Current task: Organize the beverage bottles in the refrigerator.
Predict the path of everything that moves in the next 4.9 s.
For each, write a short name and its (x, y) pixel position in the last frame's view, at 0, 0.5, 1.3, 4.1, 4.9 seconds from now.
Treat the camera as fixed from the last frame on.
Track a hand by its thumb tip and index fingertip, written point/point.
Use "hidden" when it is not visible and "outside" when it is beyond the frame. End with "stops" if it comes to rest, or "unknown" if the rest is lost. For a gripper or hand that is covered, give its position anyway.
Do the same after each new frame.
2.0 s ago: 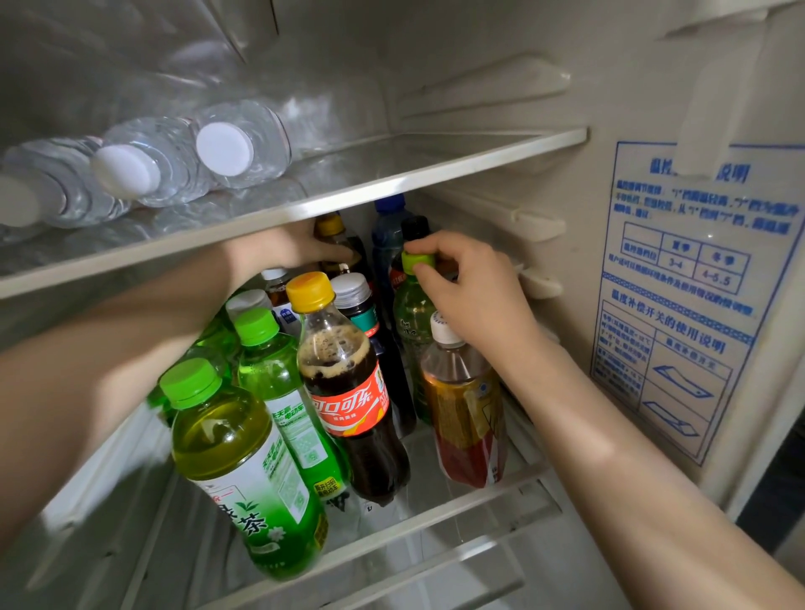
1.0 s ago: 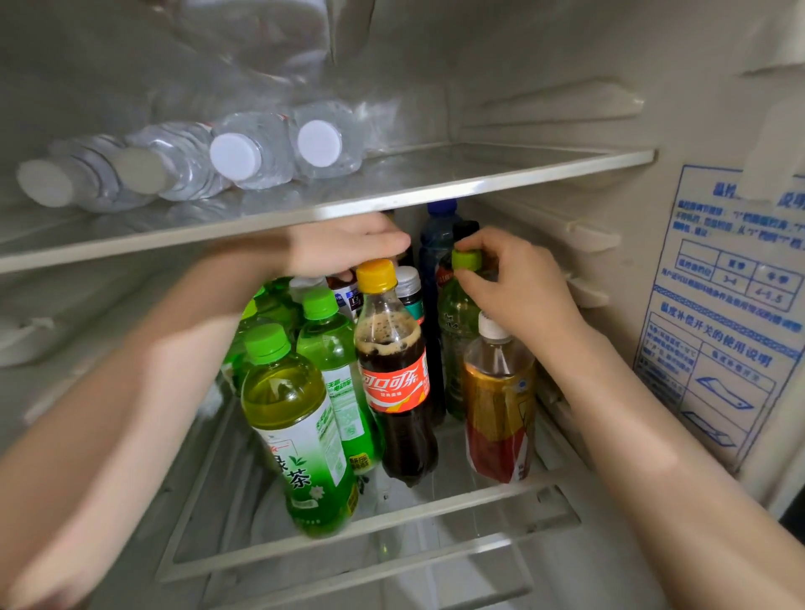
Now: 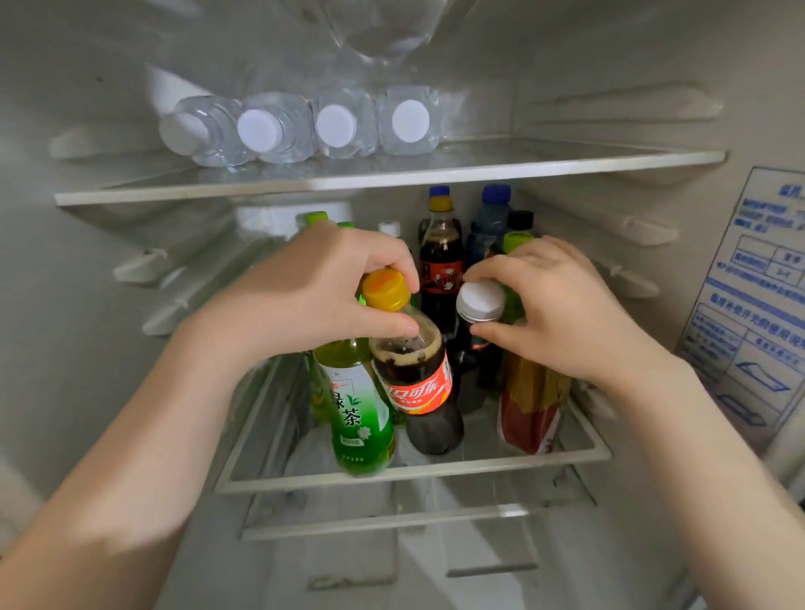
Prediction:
yellow-capped cola bottle with bright red label: (415, 372) (421, 356) (451, 307) (460, 297) (464, 298)
dark bottle with silver cap: (478, 352) (493, 376) (514, 378) stops
yellow-capped cola bottle with dark red label: (440, 264) (440, 264) hidden (454, 204) hidden
left hand: (422, 333)/(420, 299) (451, 279)/(444, 265) (472, 243)/(463, 227) (452, 183)/(442, 197) (468, 239)/(464, 216)
right hand: (477, 333)/(469, 281) (503, 326)/(492, 270) (530, 321)/(523, 268) (503, 315)/(498, 267) (508, 317)/(503, 267)

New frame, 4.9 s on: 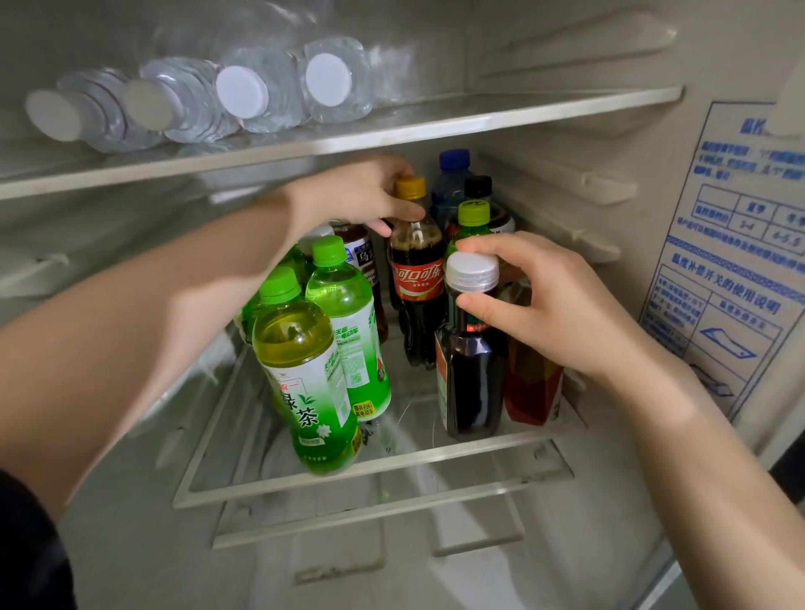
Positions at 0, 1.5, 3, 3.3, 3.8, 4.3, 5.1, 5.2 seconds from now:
yellow-capped cola bottle with bright red label: (419, 277) (408, 246) stops
dark bottle with silver cap: (472, 355) (469, 357) (274, 412) (294, 428) (195, 450) (240, 394) (202, 373) (202, 373)
white-capped bottle with yellow and red label: (533, 371) (533, 349) (423, 356) stops
green tea bottle with lime cap: (469, 236) (469, 236) (469, 236) (474, 313) (486, 325) (492, 341) (496, 331) (496, 323)
left hand: (422, 211)/(418, 186) (487, 291)/(490, 243) (229, 299)/(222, 264) (251, 322)/(247, 283) (118, 345)/(91, 316) (204, 301)/(192, 285) (274, 317)/(250, 272) (301, 316)/(272, 263)
right hand: (457, 296)/(452, 241) (529, 287)/(520, 241) (398, 285)/(419, 259) (448, 223)/(477, 181) (474, 236)/(495, 201) (500, 237)/(489, 230) (487, 230)/(499, 218) (491, 225)/(503, 211)

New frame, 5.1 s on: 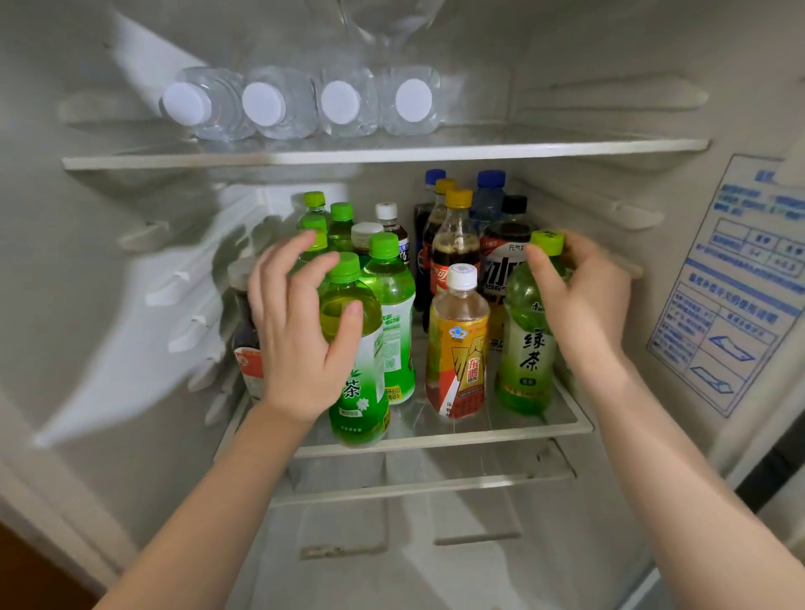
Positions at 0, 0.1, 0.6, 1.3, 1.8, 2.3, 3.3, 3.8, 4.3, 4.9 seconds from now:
green tea bottle with lime cap: (531, 327) (530, 322) (532, 311) (528, 297) (529, 297) (528, 298) (488, 282) stops
green tea bottle with white and green label: (356, 356) (356, 356) (358, 353) (365, 351) (368, 351) (362, 352) (300, 366) (280, 375) (284, 368) (288, 368)
green tea bottle with white and green label: (391, 318) (391, 318) (391, 318) (391, 318) (391, 318) (391, 318) (374, 325) (361, 328) (355, 325) (355, 325)
left hand: (349, 293)/(332, 252) (368, 295)/(347, 248) (355, 293)/(336, 248) (363, 297)/(345, 252) (365, 296)/(349, 250) (369, 296)/(351, 251) (308, 305)/(285, 262) (276, 313)/(245, 270) (277, 310)/(248, 272) (289, 307)/(263, 271)
right hand: (531, 240)/(539, 232) (533, 237)/(542, 227) (506, 313)/(562, 269) (508, 302)/(567, 259) (513, 306)/(568, 258) (509, 309)/(559, 271) (358, 255)/(373, 217) (362, 270)/(355, 245) (362, 220)/(373, 218) (356, 250)/(375, 247)

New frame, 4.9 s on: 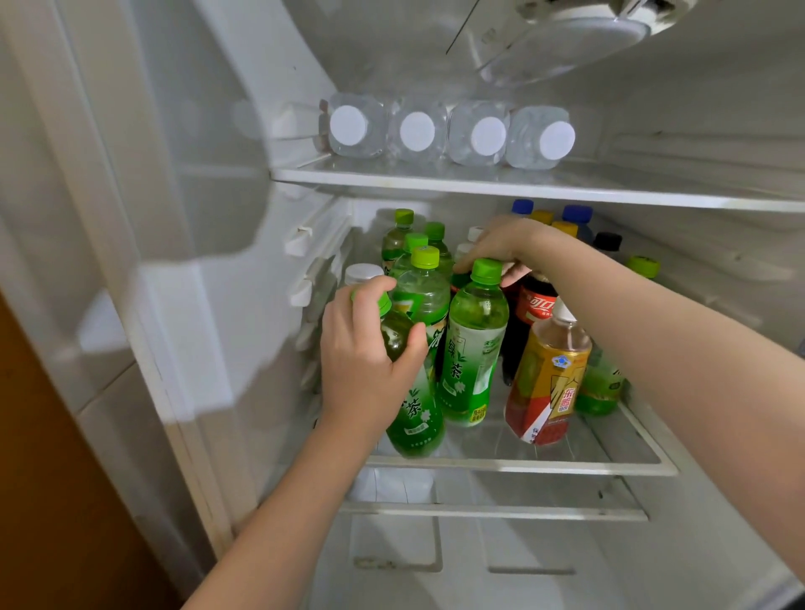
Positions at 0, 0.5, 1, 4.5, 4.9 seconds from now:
green tea bottle with white and green label: (409, 380) (405, 380) (409, 373) (423, 361) (421, 359)
green bottle with green cap: (435, 243) (435, 243) (435, 239) hidden (464, 235)
green bottle with lime cap: (399, 236) (399, 236) (399, 236) (428, 242) (425, 240)
left hand: (417, 322)/(389, 285) (409, 326)/(383, 285) (427, 320)/(396, 269) (436, 277)/(413, 286) (433, 277)/(412, 286)
right hand: (452, 271)/(470, 270) (444, 259)/(476, 263) (416, 223)/(424, 219) (424, 236)/(419, 222) unknown

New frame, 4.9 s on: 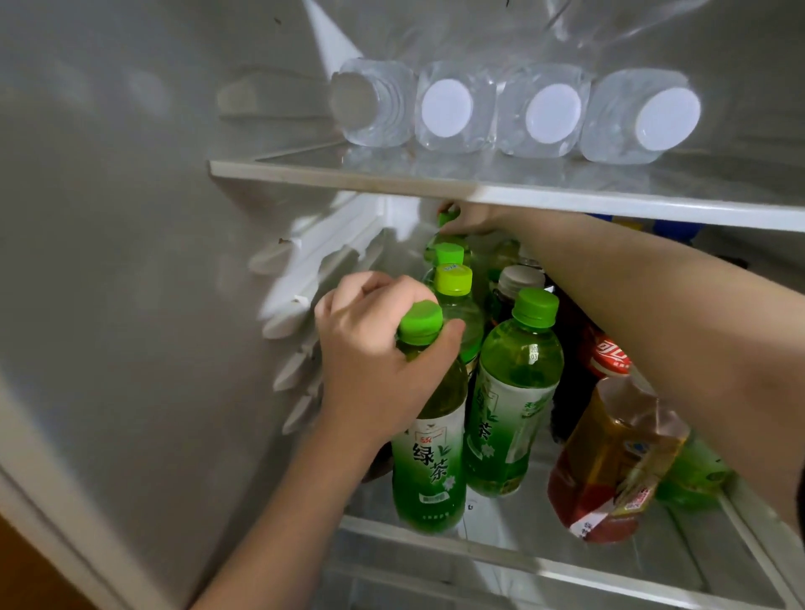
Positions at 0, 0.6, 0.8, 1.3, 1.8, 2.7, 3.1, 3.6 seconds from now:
green bottle with green cap: (448, 258) (448, 258) (448, 258) (448, 258) (448, 258) (448, 258) (448, 254) (468, 256)

